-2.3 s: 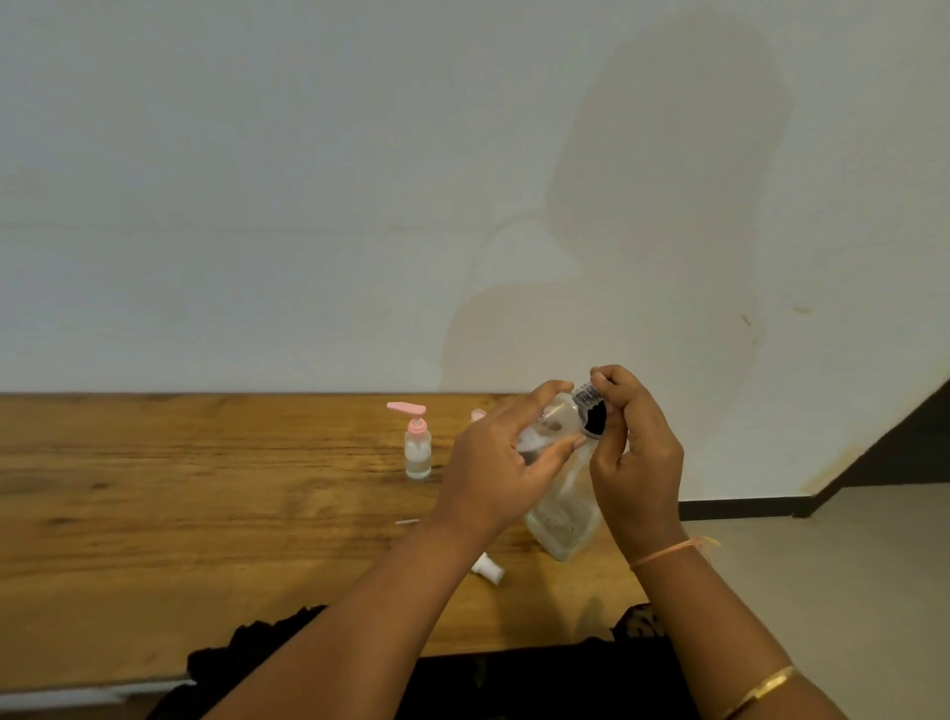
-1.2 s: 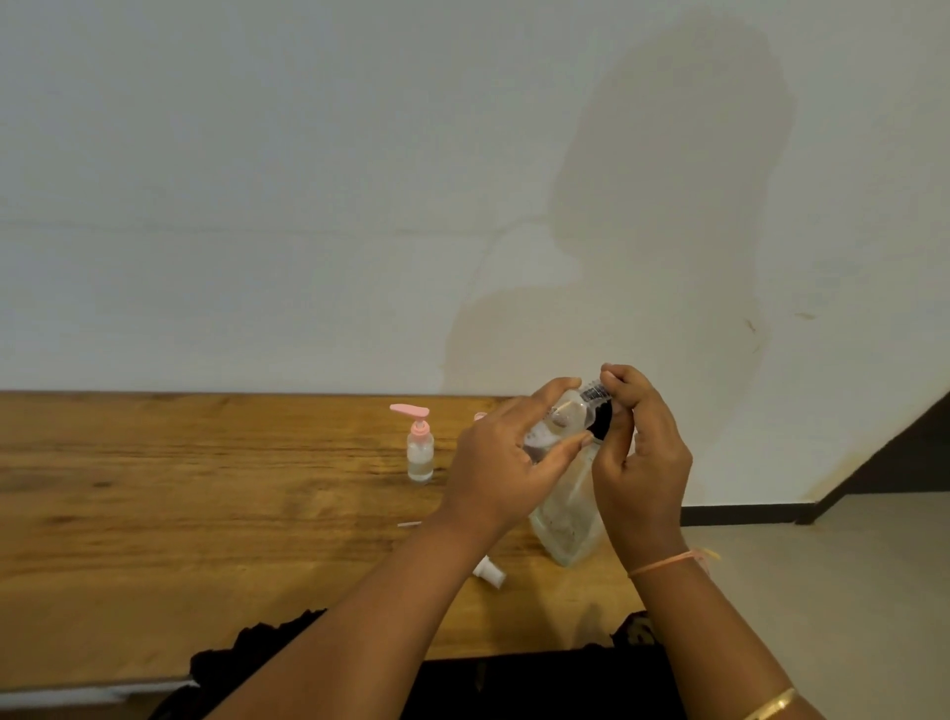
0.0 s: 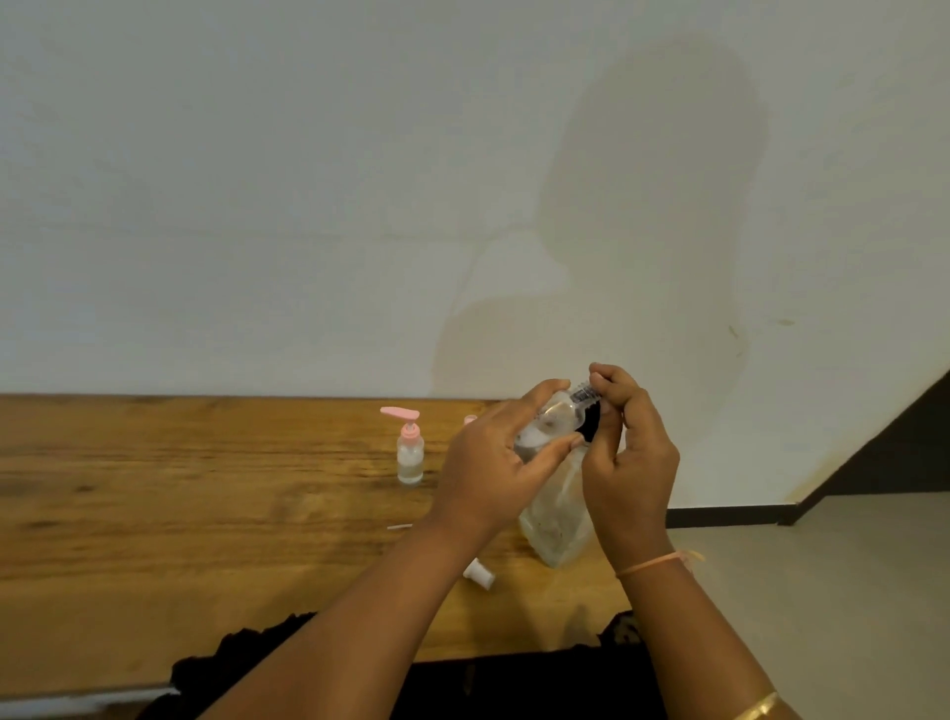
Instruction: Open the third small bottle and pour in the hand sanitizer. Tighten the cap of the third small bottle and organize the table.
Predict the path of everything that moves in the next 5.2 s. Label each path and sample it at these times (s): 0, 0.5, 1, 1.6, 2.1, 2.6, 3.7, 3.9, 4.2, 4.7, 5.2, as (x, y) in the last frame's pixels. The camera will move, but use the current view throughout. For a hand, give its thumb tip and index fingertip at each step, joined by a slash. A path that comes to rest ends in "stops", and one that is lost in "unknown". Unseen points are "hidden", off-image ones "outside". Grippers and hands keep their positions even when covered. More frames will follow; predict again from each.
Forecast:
small clear bottle: (546, 425) (550, 420) (551, 425) (553, 424) (553, 429) (555, 430) (547, 421) (546, 423) (504, 416) (408, 436) (368, 458)
large clear sanitizer bottle with black pump: (560, 503) (558, 496) (567, 499) (567, 496) (566, 496) (567, 497) (570, 499) (576, 497) (585, 492) (573, 504) (573, 504)
left hand: (578, 437)/(560, 369) (580, 428)/(568, 367) (583, 437)/(568, 375) (585, 436)/(570, 374) (584, 440)/(572, 381) (583, 442)/(572, 384) (586, 440)/(558, 367) (581, 435)/(562, 391) (544, 432)/(514, 383) (455, 449)/(415, 401) (399, 465)/(371, 428)
right hand: (609, 408)/(593, 373) (617, 402)/(599, 369) (614, 407)/(599, 375) (616, 406)/(604, 375) (613, 411)/(602, 379) (615, 415)/(601, 383) (609, 402)/(598, 370) (621, 400)/(611, 369) (620, 399)/(620, 359) (608, 450)/(621, 392) (466, 530)/(461, 499)

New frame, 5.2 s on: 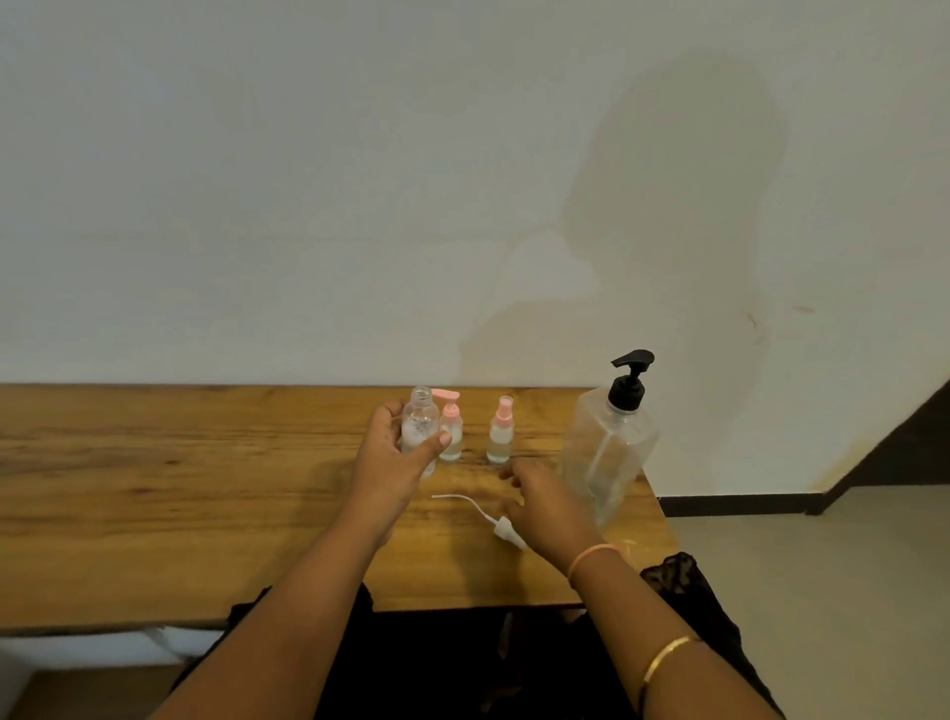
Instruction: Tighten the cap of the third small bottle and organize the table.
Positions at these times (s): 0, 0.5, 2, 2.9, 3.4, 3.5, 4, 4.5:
small clear bottle: (420, 428) (431, 433) (477, 453) (494, 456) stops
white spray cap with tube: (508, 531) (499, 523) (501, 431) (508, 404) stops
left hand: (447, 433)/(421, 402) (457, 443)/(435, 412) (503, 469)/(486, 433) (527, 470)/(502, 430) (525, 465)/(501, 430) (527, 464)/(501, 431) (529, 462)/(504, 425) (526, 462)/(500, 431)
right hand: (504, 495)/(498, 469) (497, 521)/(496, 507) (504, 442)/(487, 412) (481, 419)/(507, 395) (485, 425)/(506, 397) (479, 423)/(504, 381) (475, 413)/(501, 385) (487, 417)/(505, 379)

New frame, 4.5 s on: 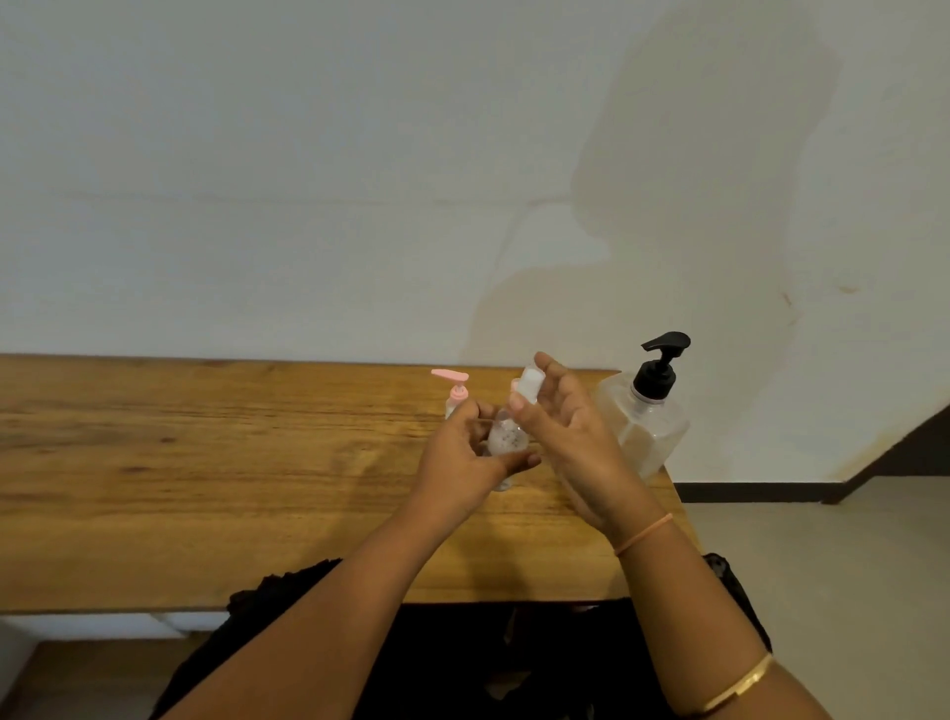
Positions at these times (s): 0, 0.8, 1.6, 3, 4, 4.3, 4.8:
small clear bottle: (506, 439) (502, 438) (480, 437) (402, 420) (405, 413) (423, 411) (428, 412)
white spray cap with tube: (527, 387) (520, 387) (486, 383) (400, 389) (402, 386) (420, 384) (426, 384)
small bottle with pink spray cap: hidden hidden hidden (507, 398) (510, 410) (490, 405) (479, 404)
left hand: (542, 454)/(513, 419) (536, 451)/(510, 413) (508, 444)/(493, 402) (420, 427)/(398, 398) (416, 413)/(400, 393) (431, 415)/(420, 397) (453, 424)/(438, 393)
right hand: (502, 405)/(520, 361) (505, 398)/(511, 374) (481, 400)/(477, 378) (478, 427)/(473, 426) (501, 418)/(518, 387) (484, 414)/(489, 390) (465, 424)/(473, 392)

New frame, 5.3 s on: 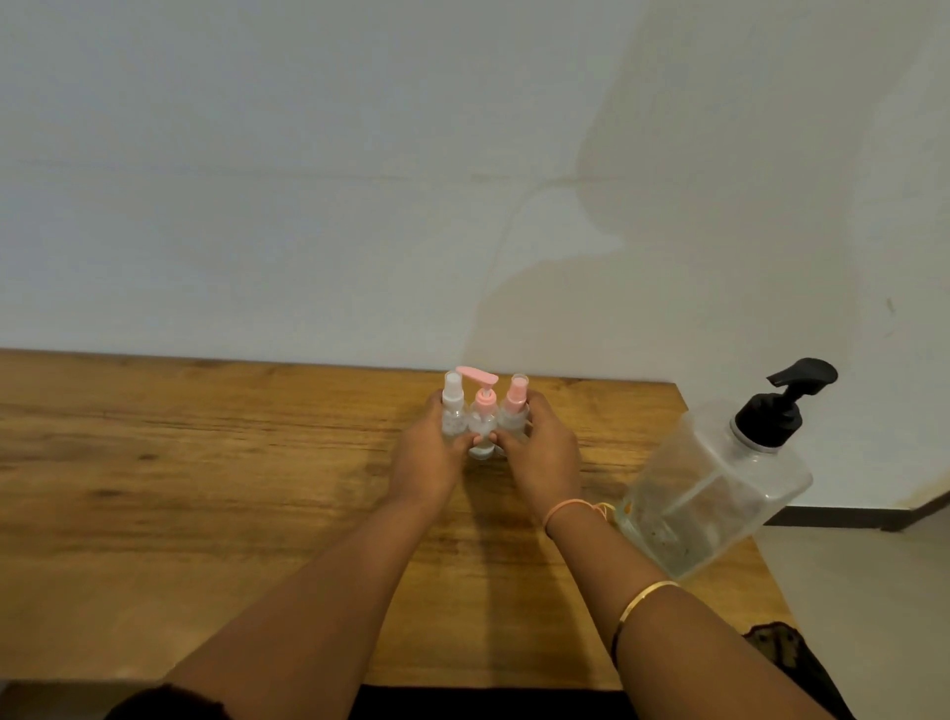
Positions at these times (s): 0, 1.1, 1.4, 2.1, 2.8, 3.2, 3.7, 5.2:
small clear bottle: (453, 417) (451, 375) (451, 386) stops
white spray cap with tube: (453, 387) (450, 347) stops
small bottle with pink pump: (482, 419) (478, 378) stops
small bottle with pink spray cap: (512, 411) (506, 371) stops
large clear sanitizer bottle with black pump: (715, 487) (715, 487) (715, 487) (719, 489) (699, 475) (653, 448) (602, 407) (592, 395)
left hand: (482, 431)/(464, 393) (484, 399)/(445, 350) (477, 408)/(412, 347) (642, 521)/(591, 439) (701, 496)/(660, 420) (670, 470)/(621, 413) (597, 428)/(573, 378) (563, 424)/(549, 395)
right hand: (491, 433)/(505, 397) (488, 394)/(497, 357) (510, 407)/(517, 370) (656, 540)/(656, 513) (685, 490)/(738, 461) (655, 458)/(702, 417) (604, 413)/(634, 374) (590, 421)/(624, 368)

